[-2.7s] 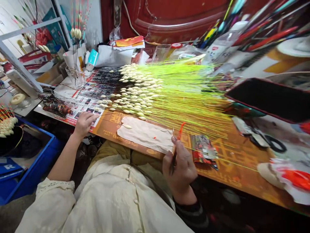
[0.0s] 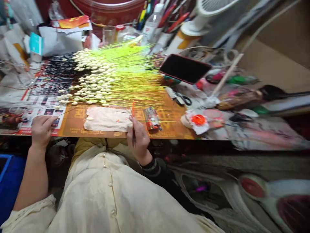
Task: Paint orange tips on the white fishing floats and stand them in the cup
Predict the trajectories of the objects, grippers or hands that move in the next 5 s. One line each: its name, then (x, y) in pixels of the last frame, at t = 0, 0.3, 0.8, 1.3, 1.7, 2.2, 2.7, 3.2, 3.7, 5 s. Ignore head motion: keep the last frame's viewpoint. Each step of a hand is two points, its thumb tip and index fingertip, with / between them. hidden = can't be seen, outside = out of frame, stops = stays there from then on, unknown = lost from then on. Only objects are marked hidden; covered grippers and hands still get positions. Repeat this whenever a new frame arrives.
orange-tipped paintbrush: (133, 123) (137, 120) (155, 113) (229, 134) (277, 134) (247, 120) (246, 123) (268, 131) (258, 129) (169, 126)
white fishing float with yellow stem: (90, 117) (92, 119) (94, 116) (98, 113) hidden hidden hidden hidden (103, 113) (101, 113)
left hand: (51, 122)/(60, 117) (79, 123)/(84, 113) (140, 120)/(146, 114) (146, 116)/(153, 111) (143, 113)/(150, 108) (142, 112)/(149, 108) (142, 112)/(148, 108) (142, 113)/(149, 108) (142, 113)/(147, 109) (143, 113)/(145, 111)
right hand: (131, 130)/(134, 118) (133, 129)/(137, 116) (150, 125)/(156, 110) (228, 135)/(219, 125) (283, 128)/(250, 124) (241, 114)/(223, 115) (243, 119)/(226, 116) (269, 124)/(242, 123) (268, 125)/(240, 121) (164, 135)/(170, 127)

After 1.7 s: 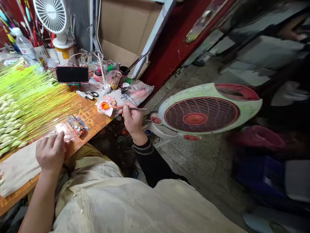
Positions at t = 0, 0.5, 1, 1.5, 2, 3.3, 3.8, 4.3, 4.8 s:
orange-tipped paintbrush: (127, 108) (118, 104) (118, 107) (125, 107) (124, 107) (91, 133) (90, 136) (90, 134) (95, 131)
white fishing float with yellow stem: hidden hidden hidden hidden (4, 180) outside stops
right hand: (124, 105)/(118, 108) (113, 103)/(109, 107) (115, 106)/(110, 107) (122, 104)/(117, 107) (123, 104)/(118, 105) (94, 141)/(89, 134) (91, 142)/(86, 137) (92, 142)/(88, 135) (96, 137)/(93, 131)

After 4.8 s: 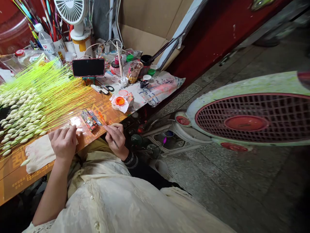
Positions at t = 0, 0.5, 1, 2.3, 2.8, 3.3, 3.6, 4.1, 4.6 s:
orange-tipped paintbrush: (106, 126) (95, 136) (93, 135) (88, 141) (87, 141) (87, 140) (88, 141) (87, 140) (85, 142)
left hand: (75, 130)/(77, 127) (76, 132)/(77, 128) (76, 132)/(78, 128) (68, 138)/(70, 134) (61, 143)/(63, 139) stops
right hand: (107, 133)/(104, 126) (98, 145)/(92, 139) (96, 143)/(91, 137) (93, 150)/(86, 144) stops

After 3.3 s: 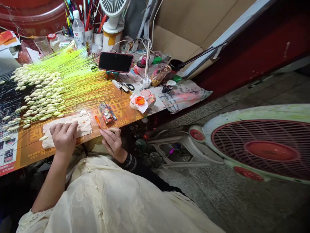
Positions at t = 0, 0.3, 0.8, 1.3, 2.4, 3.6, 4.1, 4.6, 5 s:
orange-tipped paintbrush: (101, 129) (102, 129) (102, 129) (100, 130) (95, 131) (90, 135) (90, 136) (83, 138) (83, 138)
left hand: (76, 126)/(78, 123) (76, 126)/(78, 122) (76, 126)/(78, 122) (76, 126)/(78, 122) (76, 126)/(79, 123) (77, 127)/(79, 124) (71, 129)/(73, 126) (64, 134)/(66, 129) (63, 135)/(66, 129)
right hand: (103, 139)/(99, 130) (104, 138)/(101, 130) (104, 138)/(100, 130) (103, 139)/(99, 131) (99, 141)/(95, 133) (94, 145)/(87, 137) (94, 147)/(87, 140) (89, 147)/(81, 141) (88, 147)/(80, 141)

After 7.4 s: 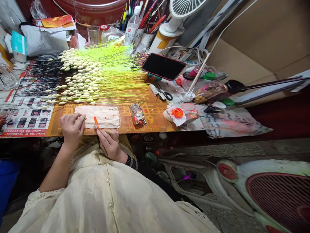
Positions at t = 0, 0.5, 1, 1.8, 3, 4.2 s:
orange-tipped paintbrush: (99, 129) (97, 131) (93, 130) (93, 133) (88, 131) (89, 131)
right hand: (101, 139)/(97, 131) (100, 142)/(95, 134) (96, 139)/(90, 132) (96, 143)/(90, 136) (92, 141)/(86, 134) (92, 141)/(86, 134)

